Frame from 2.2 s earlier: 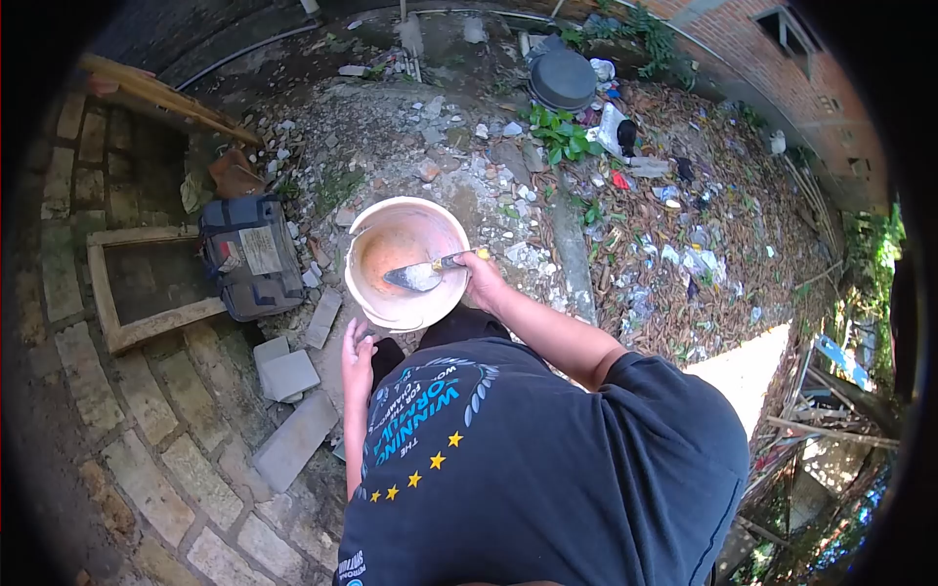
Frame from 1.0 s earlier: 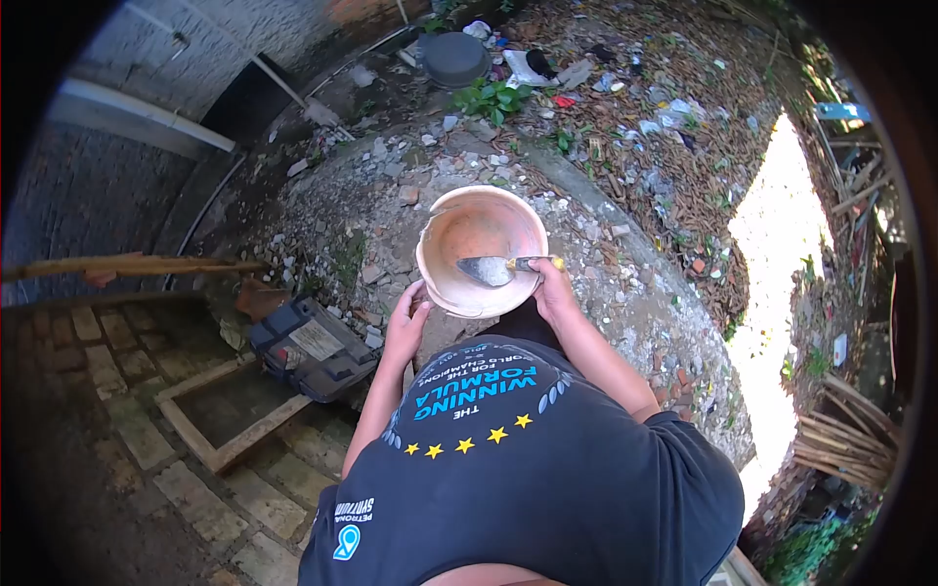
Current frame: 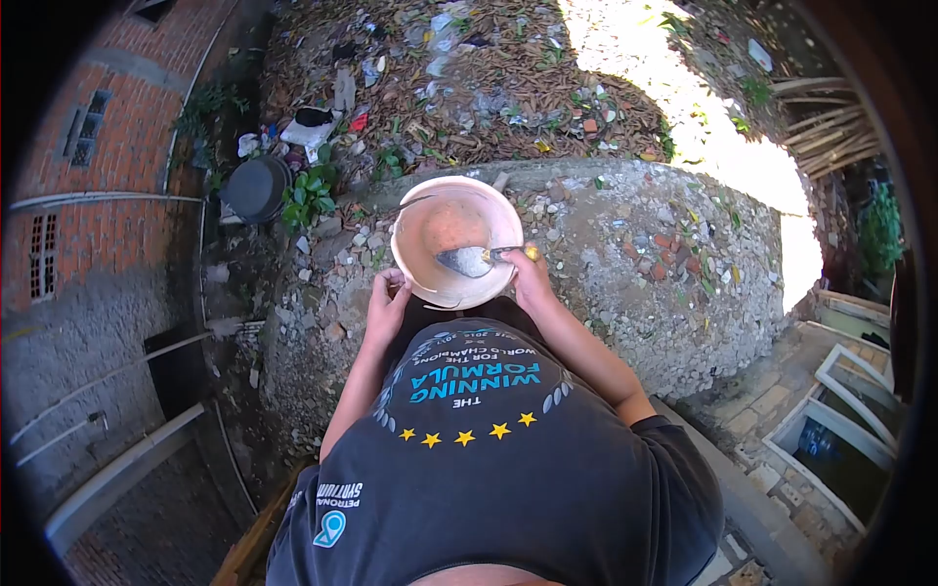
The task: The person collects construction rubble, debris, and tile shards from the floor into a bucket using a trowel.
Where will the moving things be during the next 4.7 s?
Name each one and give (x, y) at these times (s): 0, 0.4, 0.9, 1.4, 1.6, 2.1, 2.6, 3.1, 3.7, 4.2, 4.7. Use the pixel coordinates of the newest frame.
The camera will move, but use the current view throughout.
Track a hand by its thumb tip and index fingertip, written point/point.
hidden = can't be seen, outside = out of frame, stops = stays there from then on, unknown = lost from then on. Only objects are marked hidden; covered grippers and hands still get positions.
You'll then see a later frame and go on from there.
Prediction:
cracked orange plastic bucket: (457, 242) (530, 226) (499, 214) (623, 273) (654, 279) (674, 246) (694, 204) (708, 159) (708, 142) (747, 160) (762, 180)
metal trowel with yellow-tipped handle: (481, 259) (537, 251) (500, 240) (603, 291) (635, 290) (663, 263) (678, 220) (695, 170) (703, 149) (745, 169) (756, 186)
left hand: (409, 282)/(404, 273) (453, 249)/(460, 224) (433, 214)/(440, 201) (469, 217)/(476, 206) (507, 214)/(513, 205) (638, 209)/(639, 202) (664, 180)/(673, 174) (679, 127)/(684, 129) (690, 122)/(688, 126) (734, 137)/(733, 141) (753, 157)/(753, 164)
right hand: (506, 254)/(514, 248) (564, 265)/(570, 255) (529, 256)/(528, 247) (623, 317)/(625, 311) (652, 318)/(653, 313) (682, 287)/(679, 282) (693, 243)/(691, 241) (709, 189)/(709, 190) (716, 168)/(715, 171) (752, 183)/(750, 187) (762, 201)/(761, 204)

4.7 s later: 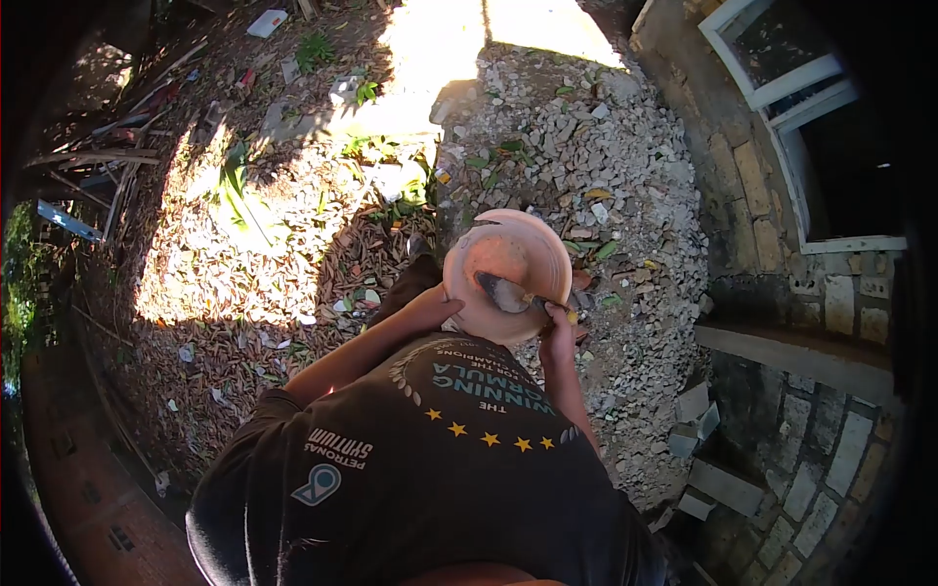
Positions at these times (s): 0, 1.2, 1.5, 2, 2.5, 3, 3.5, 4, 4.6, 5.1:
cracked orange plastic bucket: (507, 275) (492, 78) (493, 41) outside outside outside outside outside outside outside
metal trowel with yellow-tipped handle: (519, 297) (504, 100) (501, 54) outside outside outside outside outside outside outside
left hand: (464, 302)/(474, 286) (453, 85)/(457, 80) (456, 48)/(458, 49) outside outside outside outside outside outside outside
right hand: (550, 305)/(553, 296) (542, 94)/(538, 103) (535, 49)/(534, 59) outside/(528, 4) outside outside outside outside outside outside

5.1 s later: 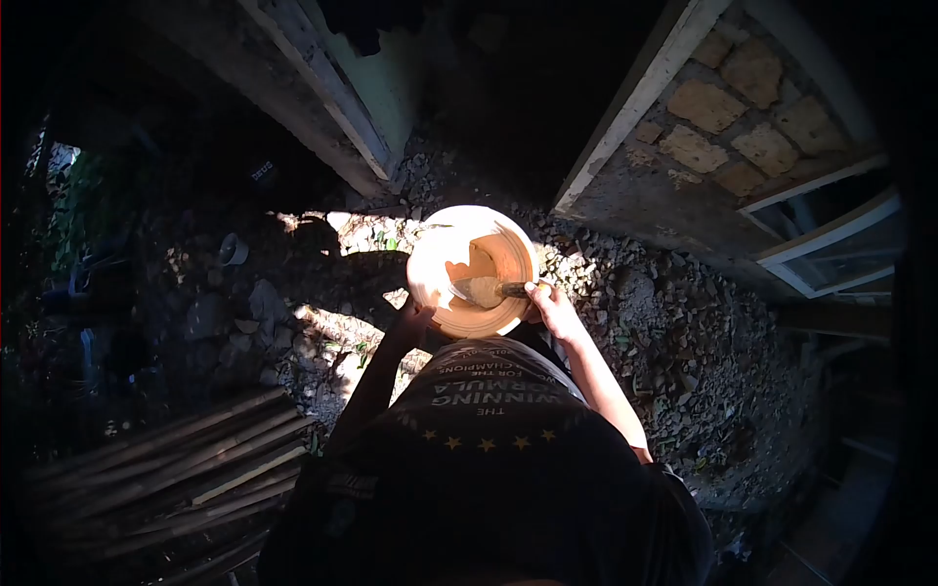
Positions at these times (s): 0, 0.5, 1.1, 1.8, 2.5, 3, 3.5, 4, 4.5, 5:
cracked orange plastic bucket: (473, 271) (466, 193) (498, 86) (515, 29) (528, 5) outside outside (505, 26) (541, 4) (585, 30)
metal trowel with yellow-tipped handle: (494, 290) (482, 196) (513, 87) (527, 33) (534, 9) outside outside outside outside outside
left hand: (433, 308)/(430, 293) (442, 243)/(443, 223) (483, 109)/(485, 103) (485, 36)/(490, 43) (510, 9)/(500, 12) outside outside (536, 34)/(520, 33) (564, 0)/(557, 10) (602, 21)/(601, 34)
right hand: (531, 285)/(526, 289) (512, 187)/(506, 193) (539, 83)/(539, 101) (547, 28)/(553, 46) (554, 9)/(560, 15) outside outside outside outside outside

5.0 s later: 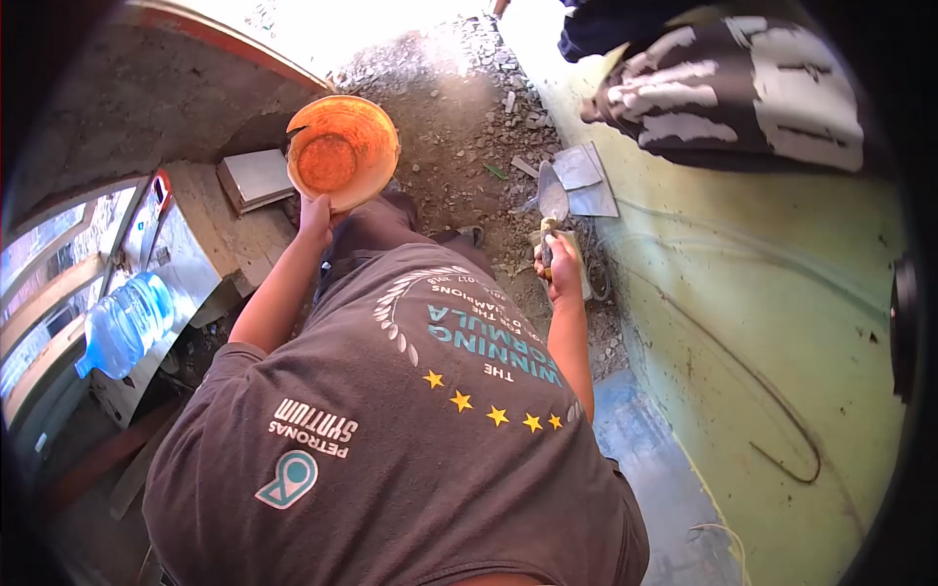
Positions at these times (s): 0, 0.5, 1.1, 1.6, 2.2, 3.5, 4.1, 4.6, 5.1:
cracked orange plastic bucket: (343, 152) (353, 141) (442, 152) (438, 115) (457, 110) (471, 115) (471, 113) (470, 109) (463, 115)
metal trowel with yellow-tipped handle: (551, 209) (498, 172) (482, 165) (506, 124) (551, 146) (546, 138) (539, 134) (531, 128) (531, 128)
left hand: (334, 200)/(325, 177) (339, 177)/(332, 161) (416, 165)/(416, 147) (419, 129)/(415, 113) (442, 123)/(439, 109) (457, 127)/(455, 118) (460, 128)/(456, 119) (458, 123)/(454, 110) (450, 127)/(444, 113)
right hand: (551, 237)/(543, 236) (496, 197)/(490, 199) (485, 176)/(491, 177) (512, 139)/(514, 135) (545, 154)/(550, 157) (550, 142)/(546, 143) (543, 143)/(538, 143) (529, 143)/(527, 143) (529, 133)/(527, 139)

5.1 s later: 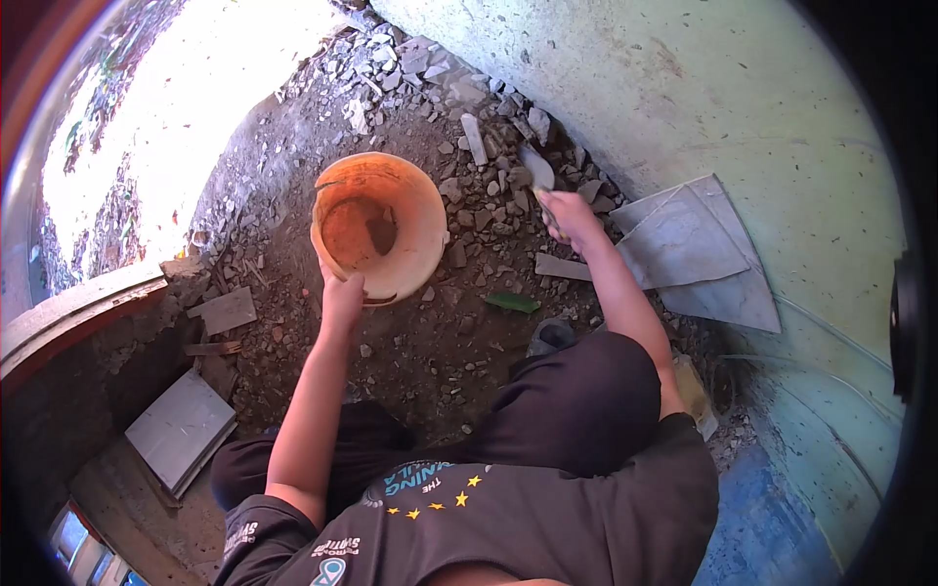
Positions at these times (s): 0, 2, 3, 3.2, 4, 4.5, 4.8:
cracked orange plastic bucket: (378, 227) (360, 239) (360, 239) (360, 239) (384, 220) stops
metal trowel with yellow-tipped handle: (541, 179) hidden (504, 176) (578, 146) (523, 177) (511, 218) (465, 201)
rounded chunk of concrete rubble: hidden hidden hidden hidden (504, 175) (490, 204) (439, 216)

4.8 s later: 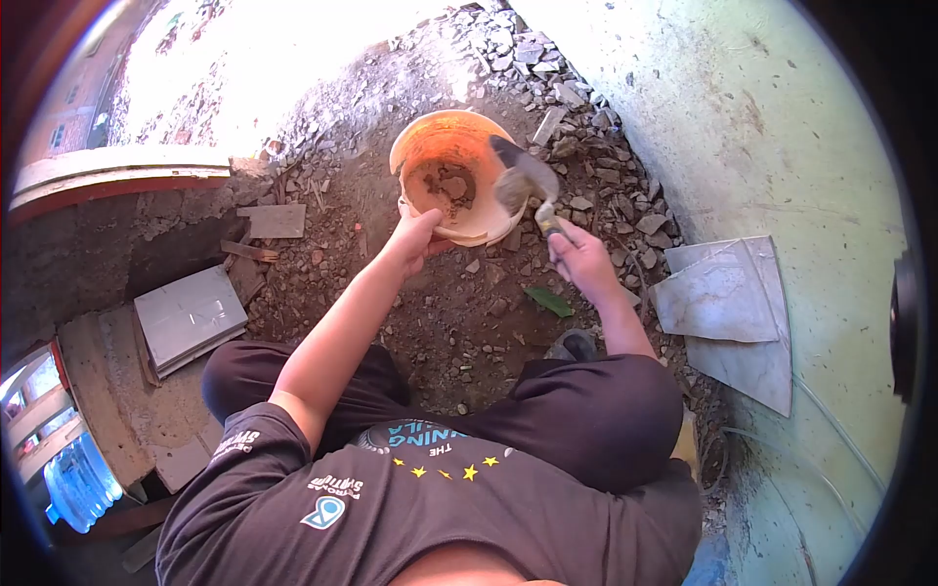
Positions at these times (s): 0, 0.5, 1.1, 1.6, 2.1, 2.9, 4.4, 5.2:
metal trowel with yellow-tipped handle: (539, 183) (653, 196) (604, 200) (643, 213) (581, 205) (598, 229) (540, 218) (552, 176)
rounded chunk of concrete rubble: (511, 189) (460, 197) (452, 184) (448, 194) (464, 195) (448, 187) (448, 187) hidden
left hand: (439, 215)/(430, 198) (441, 220)/(428, 198) (430, 202)/(419, 184) (441, 212)/(414, 182) (457, 213)/(453, 192) (435, 210)/(415, 180) (424, 206)/(422, 191) (435, 204)/(439, 192)
right hand: (560, 232)/(548, 220) (636, 224)/(651, 219) (604, 243)/(614, 231) (622, 242)/(634, 242) (583, 234)/(574, 232) (618, 242)/(614, 256) (544, 228)/(534, 229) (553, 236)/(564, 213)

